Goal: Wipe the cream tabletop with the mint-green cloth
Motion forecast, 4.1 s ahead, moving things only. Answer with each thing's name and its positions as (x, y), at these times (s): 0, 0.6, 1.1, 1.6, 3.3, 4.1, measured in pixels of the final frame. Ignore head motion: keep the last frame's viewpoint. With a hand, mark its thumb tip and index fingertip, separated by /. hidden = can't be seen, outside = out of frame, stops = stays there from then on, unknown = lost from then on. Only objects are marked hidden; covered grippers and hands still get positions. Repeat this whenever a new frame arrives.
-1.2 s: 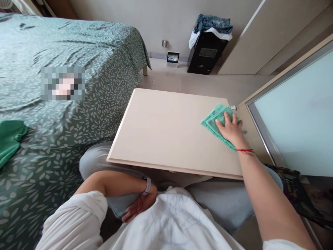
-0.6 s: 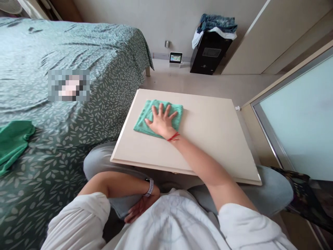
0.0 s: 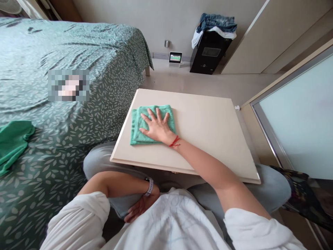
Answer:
folded mint-green cloth: (153, 125) (229, 135) (159, 126) (145, 137) (157, 150) (225, 125)
left hand: (139, 207)/(121, 216) (139, 204)/(121, 212) (139, 196)/(122, 205) (140, 191)/(135, 191) (141, 185)/(129, 184) (138, 200)/(123, 204)
right hand: (140, 128)/(142, 114) (221, 129)/(228, 123) (145, 128)/(152, 114) (131, 142)/(134, 125) (138, 164)/(142, 140) (221, 121)/(226, 114)

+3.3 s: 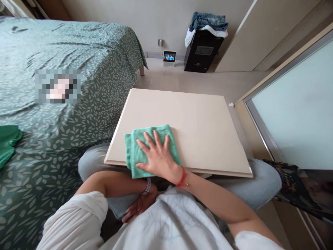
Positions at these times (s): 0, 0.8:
folded mint-green cloth: (152, 150) (219, 122)
left hand: (139, 186)/(126, 186) (137, 200)/(121, 206)
right hand: (134, 164)/(137, 140) (215, 118)/(219, 111)

